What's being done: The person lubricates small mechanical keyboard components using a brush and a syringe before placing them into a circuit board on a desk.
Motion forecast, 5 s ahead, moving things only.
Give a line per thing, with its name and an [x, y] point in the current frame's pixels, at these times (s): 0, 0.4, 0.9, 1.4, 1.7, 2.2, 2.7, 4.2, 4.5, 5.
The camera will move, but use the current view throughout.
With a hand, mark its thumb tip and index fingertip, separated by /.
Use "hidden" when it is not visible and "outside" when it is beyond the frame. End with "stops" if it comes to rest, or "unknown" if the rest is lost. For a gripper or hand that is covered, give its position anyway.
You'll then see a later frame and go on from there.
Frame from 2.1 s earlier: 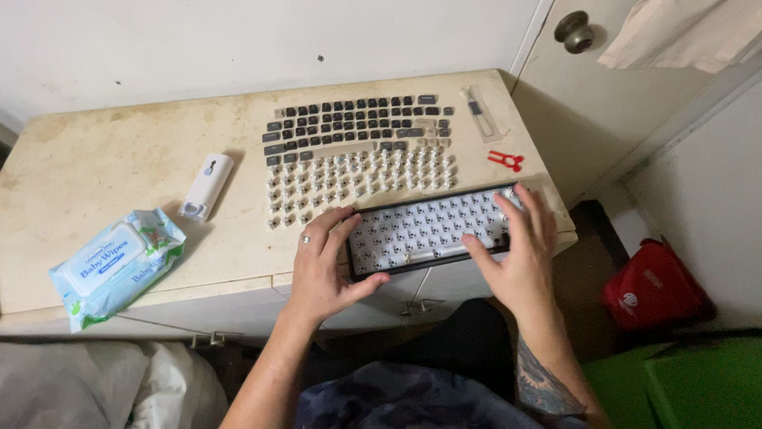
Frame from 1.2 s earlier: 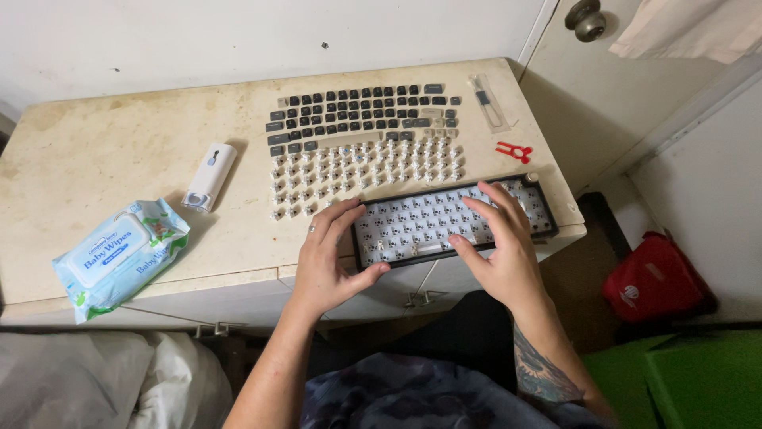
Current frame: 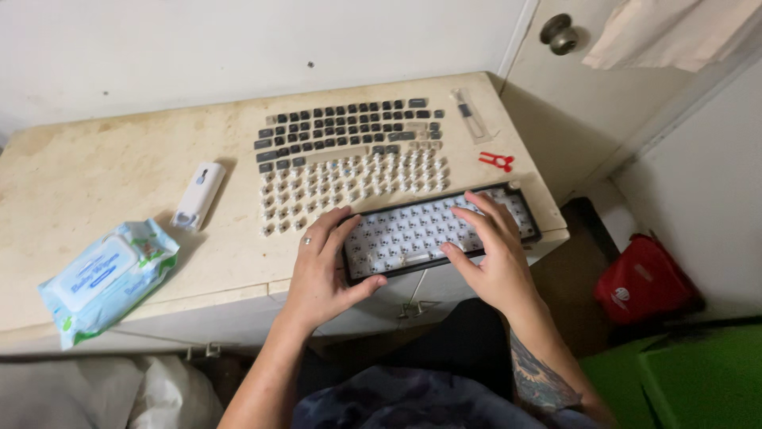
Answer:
wire keycap and switch puller with dark handle: [464, 111] [464, 111] [464, 111] [464, 111] [466, 107] [437, 108] [375, 194] [372, 245] stops
small clear plastic sleeve: [470, 117] [470, 117] [470, 117] [470, 117] [470, 107] [443, 110] [380, 206] [373, 255] [371, 256] [367, 249]
left hand: [383, 281]/[355, 219] [441, 237]/[425, 170] [451, 164]/[443, 119] [460, 167]/[450, 127] [457, 171]/[449, 126] [436, 176]/[427, 133] [369, 228]/[361, 206] [376, 269]/[375, 258] [369, 265]/[356, 253] [371, 262]/[373, 254]
right hand: [445, 247]/[456, 210] [492, 189]/[509, 153] [479, 142]/[472, 128] [465, 131]/[471, 120] [471, 135]/[488, 115] [450, 138]/[450, 135] [401, 234]/[389, 211] [397, 265]/[388, 247] [396, 263]/[387, 245] [388, 269]/[374, 253]

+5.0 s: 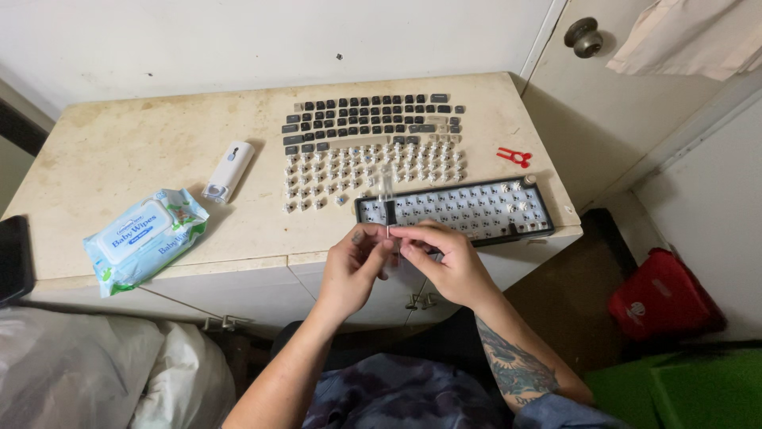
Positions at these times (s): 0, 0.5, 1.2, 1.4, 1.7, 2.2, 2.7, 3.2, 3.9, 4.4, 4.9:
wire keycap and switch puller with dark handle: [389, 213] [381, 206] [367, 205] [365, 211] [352, 223] [356, 223] [367, 224] [364, 221] [337, 212] [329, 189] [339, 210]
small clear plastic sleeve: [389, 216] [381, 215] [373, 216] [370, 217] [357, 225] [361, 227] [371, 229] [369, 227] [344, 217] [335, 197] [338, 204]
left hand: [388, 242]/[390, 236] [375, 237]/[380, 229] [378, 239]/[372, 235] [379, 242]/[373, 239] [374, 235]/[379, 235] [375, 238]/[382, 238] [384, 240]/[391, 245] [381, 234]/[389, 242] [364, 227]/[366, 209] [321, 189]/[364, 190] [301, 185]/[348, 195]
right hand: [404, 249]/[393, 232] [406, 251]/[400, 221] [407, 252]/[404, 233] [407, 247]/[406, 237] [404, 244]/[405, 237] [408, 247]/[407, 243] [413, 255]/[415, 254] [419, 265]/[420, 267] [404, 247]/[406, 241] [386, 253]/[387, 247] [381, 260]/[378, 252]

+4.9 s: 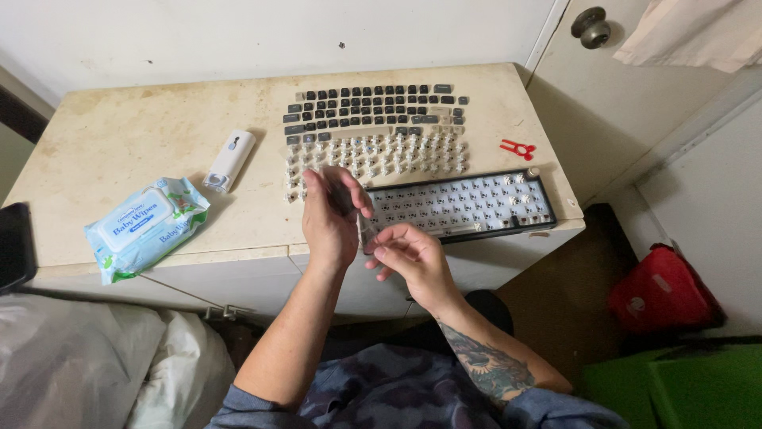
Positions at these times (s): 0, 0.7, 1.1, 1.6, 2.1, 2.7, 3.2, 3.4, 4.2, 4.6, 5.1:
wire keycap and switch puller with dark handle: [341, 200] [369, 205] [392, 208] [374, 191] [314, 190] [266, 188] [297, 198] [332, 219] [417, 241] [411, 247] [411, 252]
small clear plastic sleeve: [339, 194] [338, 200] [304, 199] [263, 202] [228, 195] [201, 170] hidden hidden hidden hidden hidden
left hand: [302, 175]/[349, 186] [342, 201]/[352, 192] [298, 205]/[308, 205] [266, 196]/[271, 198] [249, 180]/[227, 180] [199, 152]/[179, 148] [287, 209]/[292, 189] [322, 218]/[329, 203] [396, 239]/[402, 226] [395, 235]/[401, 236] [395, 238]/[401, 234]
right hand: [382, 251]/[379, 243] [414, 213]/[417, 217] [442, 203]/[443, 206] [398, 220]/[395, 226] [306, 243]/[324, 243] [255, 241]/[277, 239] [308, 237]/[323, 242] [364, 241]/[368, 256] [432, 235]/[414, 256] [425, 238]/[406, 258] [424, 243]/[400, 237]

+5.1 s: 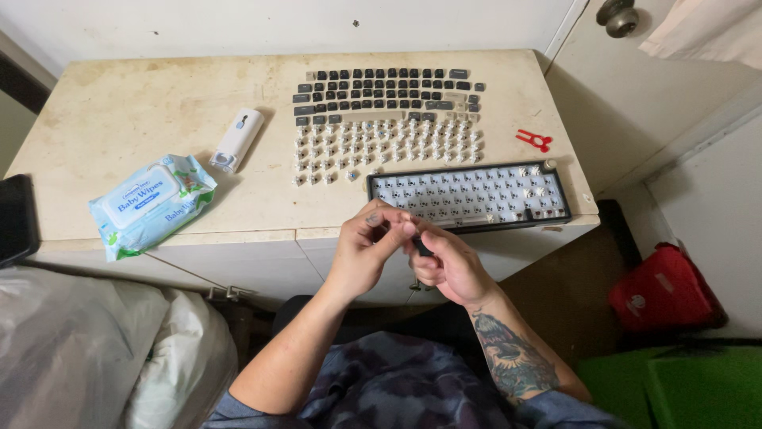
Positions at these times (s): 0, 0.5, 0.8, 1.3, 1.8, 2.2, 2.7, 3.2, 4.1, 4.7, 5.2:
wire keycap and switch puller with dark handle: [421, 243] [422, 244] [399, 225] [396, 229] [398, 223] [404, 225] [412, 234] [442, 232] [454, 243] [512, 229] [550, 219]
left hand: [407, 228]/[413, 224] [405, 229]/[411, 220] [379, 206]/[381, 211] [388, 220]/[393, 220] [389, 214]/[386, 208] [394, 221]/[386, 210] [400, 230]/[399, 229] [389, 231]/[392, 207] [402, 246]/[407, 222] [386, 224]/[378, 196] [454, 238]/[446, 171]
right hand: [435, 235]/[410, 227] [431, 229]/[406, 230] [425, 228]/[402, 257] [418, 233]/[417, 262] [443, 226]/[402, 249] [408, 238]/[408, 216] [423, 238]/[416, 228] [435, 233]/[433, 221] [421, 239]/[426, 231] [476, 226]/[480, 219] [516, 209]/[524, 203]

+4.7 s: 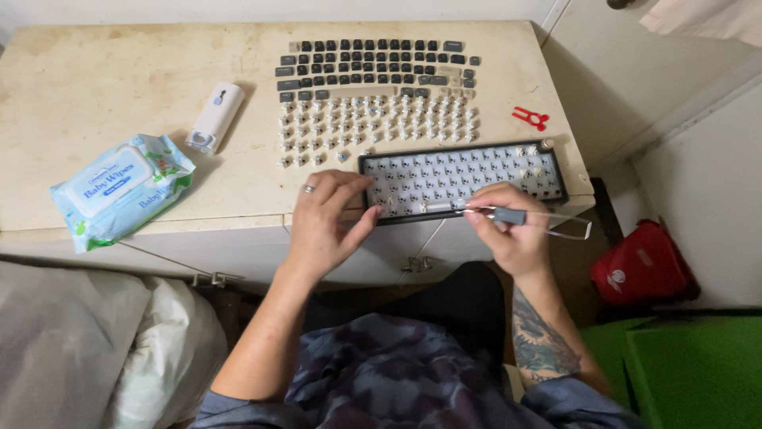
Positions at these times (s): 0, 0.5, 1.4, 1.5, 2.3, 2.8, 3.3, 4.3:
black keyboard case with white switch plate: [462, 181] [467, 177] [431, 201] [408, 205] [340, 209] stops
wire keycap and switch puller with dark handle: [510, 216] [548, 204] [522, 211] [496, 219] [448, 213] [433, 215] stops
left hand: [378, 211]/[370, 181] [449, 225]/[441, 154] [445, 246]/[436, 157] [423, 251]/[413, 164] [362, 252]/[352, 177] [371, 249]/[349, 178] stops
right hand: [473, 212]/[477, 205] [513, 194]/[521, 188] [492, 200]/[499, 194] [469, 209]/[477, 203] [417, 213]/[421, 204] [411, 226]/[412, 214] [408, 226]/[406, 215] [419, 224]/[419, 213]

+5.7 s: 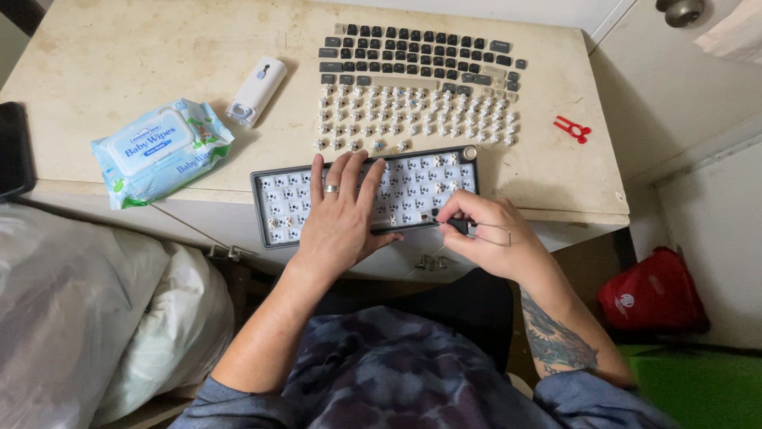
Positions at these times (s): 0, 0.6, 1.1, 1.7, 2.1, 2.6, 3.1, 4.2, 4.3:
wire keycap and switch puller with dark handle: [458, 224] [452, 213] [454, 217] [450, 218] [452, 217] [454, 214] stops
right hand: [443, 231]/[446, 218] [438, 220]/[438, 209] [435, 227]/[431, 213] [432, 224]/[432, 215] [433, 222]/[436, 217] [435, 222]/[436, 214] stops

